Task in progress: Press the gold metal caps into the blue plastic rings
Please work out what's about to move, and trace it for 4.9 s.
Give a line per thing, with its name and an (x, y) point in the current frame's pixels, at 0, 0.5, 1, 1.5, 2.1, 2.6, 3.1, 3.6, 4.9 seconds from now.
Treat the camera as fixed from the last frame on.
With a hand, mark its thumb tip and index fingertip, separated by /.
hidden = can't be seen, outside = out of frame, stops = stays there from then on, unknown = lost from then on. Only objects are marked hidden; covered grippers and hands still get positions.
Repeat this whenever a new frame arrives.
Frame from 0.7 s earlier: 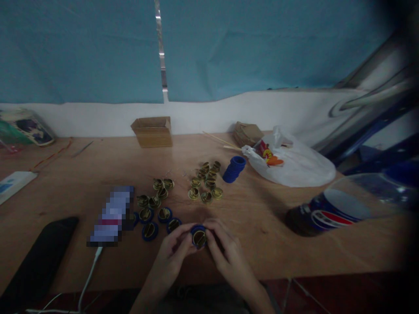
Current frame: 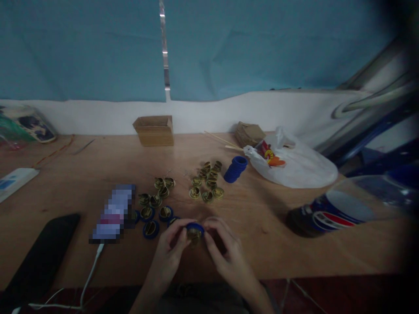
left hand: (189, 228)/(197, 224) (189, 231)/(196, 227) (194, 236)/(199, 235) (194, 235)/(197, 220) (197, 242)/(193, 222) (195, 237)/(197, 228) (200, 244)/(193, 222) (202, 243)/(197, 223) (188, 232)/(195, 228)
right hand: (208, 234)/(201, 231) (207, 236)/(201, 232) (204, 241)/(200, 236) (202, 240)/(196, 234) (200, 237)/(199, 238) (204, 235)/(197, 228) (207, 232)/(199, 223) (197, 243)/(198, 223) (197, 242)/(200, 230)

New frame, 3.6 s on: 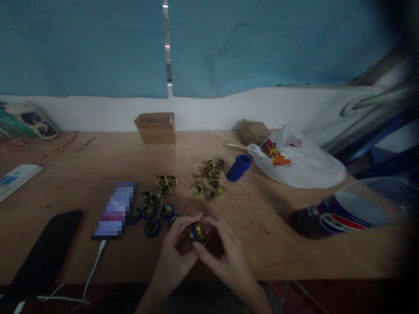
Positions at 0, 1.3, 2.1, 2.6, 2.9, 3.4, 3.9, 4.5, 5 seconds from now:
blue ring with gold cap: (196, 232) (198, 234) (199, 243) (201, 241) (200, 231) (200, 228) (200, 230) (200, 229) (185, 228)
blue ring with gold cap: (174, 222) (174, 222) (174, 222) (174, 222) (174, 222) (174, 222) (174, 222) (174, 222) (165, 222)
left hand: (204, 242)/(199, 222) (190, 231)/(197, 227) (193, 229)/(198, 229) (193, 228)/(201, 228) (202, 236)/(205, 221) (200, 235)/(201, 220) (202, 239)/(202, 217) (203, 232)/(208, 216) (184, 231)/(196, 225)
right hand: (199, 242)/(201, 222) (199, 241)/(202, 230) (207, 238)/(209, 242) (208, 233)/(209, 237) (208, 229)/(209, 229) (208, 227)/(207, 225) (209, 227)/(205, 224) (218, 222)/(215, 220) (218, 215)/(215, 205)

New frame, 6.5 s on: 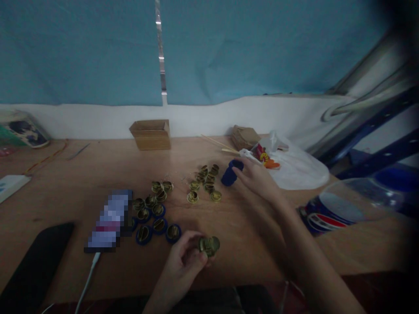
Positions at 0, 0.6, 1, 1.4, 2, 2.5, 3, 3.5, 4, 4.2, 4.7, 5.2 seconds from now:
gold metal cap: (209, 246) (197, 234) (200, 239) (201, 239) (201, 236) (200, 244) (198, 242) (200, 238) (200, 237) (200, 239) (200, 238) (205, 242)
blue plastic ring: (236, 165) (201, 231) (202, 238) (200, 239) (198, 235) (200, 242) (197, 241) (199, 238) (199, 237) (199, 239) (200, 238) (205, 234)
left hand: (205, 249)/(205, 239) (193, 234)/(197, 232) (198, 245)/(199, 235) (198, 247)/(198, 232) (191, 237)/(195, 229) (191, 237)/(199, 233) (191, 234)/(199, 234) (190, 236)/(195, 227) (197, 245)/(199, 226) (197, 246)/(199, 227) (191, 238)/(197, 225) (194, 235)/(201, 228)
right hand: (235, 166)/(232, 159) (203, 241)/(200, 220) (203, 251)/(199, 227) (208, 239)/(200, 220) (197, 246)/(196, 218) (209, 238)/(203, 232) (204, 237)/(197, 234) (206, 233)/(200, 237) (207, 233)/(203, 240) (207, 236)/(201, 240) (208, 234)/(202, 236) (214, 235)/(209, 233)

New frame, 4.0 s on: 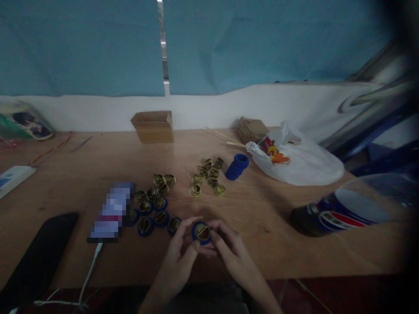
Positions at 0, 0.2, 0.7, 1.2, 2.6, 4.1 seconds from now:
left hand: (199, 239)/(201, 220) (200, 240)/(202, 221) (193, 232)/(199, 219) (196, 229)/(204, 222) (206, 242)/(199, 223) (207, 251)/(198, 231)
right hand: (209, 228)/(205, 234) (209, 230)/(204, 235) (211, 228)/(204, 230) (218, 230)/(212, 228) (217, 224)/(214, 222) unknown

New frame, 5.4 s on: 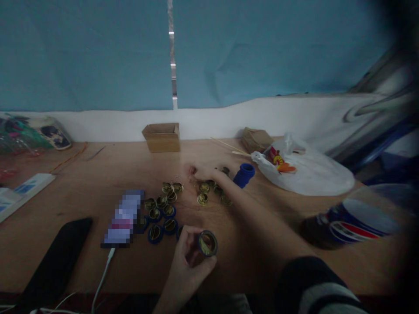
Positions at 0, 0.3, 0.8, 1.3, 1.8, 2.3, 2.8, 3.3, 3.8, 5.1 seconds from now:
gold metal cap: (207, 243) (206, 244) (200, 255) (198, 207) (200, 187) (199, 191) (200, 192) stops
blue plastic ring: (208, 243) (206, 244) (200, 257) (198, 208) (196, 186) (197, 191) (199, 192) (199, 193) (198, 196) (197, 191)
left hand: (215, 257)/(204, 239) (213, 257)/(203, 236) (204, 228)/(208, 241) (203, 189)/(207, 199) (201, 188)/(203, 179) (197, 182)/(199, 188) (200, 184)/(199, 190) (199, 183)/(199, 190) (200, 184)/(200, 190) (194, 185)/(198, 191)
right hand: (186, 176)/(185, 173) (186, 173)/(183, 167) (205, 224)/(201, 209) (208, 184)/(209, 186) (216, 179)/(215, 184) (208, 185)/(208, 189) (204, 191)/(206, 192) (202, 195)/(205, 195) (203, 197)/(205, 196) (199, 200)/(204, 208)

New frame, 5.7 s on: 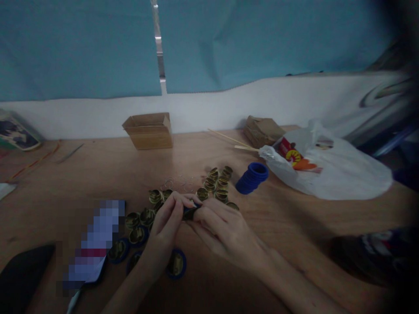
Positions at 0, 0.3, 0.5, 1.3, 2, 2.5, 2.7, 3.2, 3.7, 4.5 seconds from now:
gold metal cap: (190, 212) (190, 212) (187, 212) (193, 219) (196, 211) (191, 208) (194, 215) (204, 242) hidden hidden
blue plastic ring: (190, 210) (190, 209) (187, 207) (194, 212) (197, 208) (196, 206) (201, 212) (207, 242) hidden hidden
gold metal cap: (202, 196) (202, 196) (202, 196) (202, 196) (202, 196) (202, 196) (202, 196) (202, 196) (199, 211) (194, 213)
left hand: (185, 200)/(191, 210) (184, 201)/(191, 210) (180, 196)/(188, 204) (189, 201)/(197, 211) (193, 203)/(199, 209) (199, 214)/(192, 204) (202, 221)/(199, 205) (204, 249)/(213, 241) (188, 243)/(201, 238) (204, 221)/(202, 204)
right hand: (195, 219)/(200, 233) (194, 220)/(194, 228) (192, 223)/(192, 213) (196, 214)/(206, 217) (196, 211)/(202, 191) (206, 199)/(208, 186) (217, 187)/(219, 183) (216, 184)/(217, 185) (214, 184)/(217, 186) (201, 200)/(206, 213)

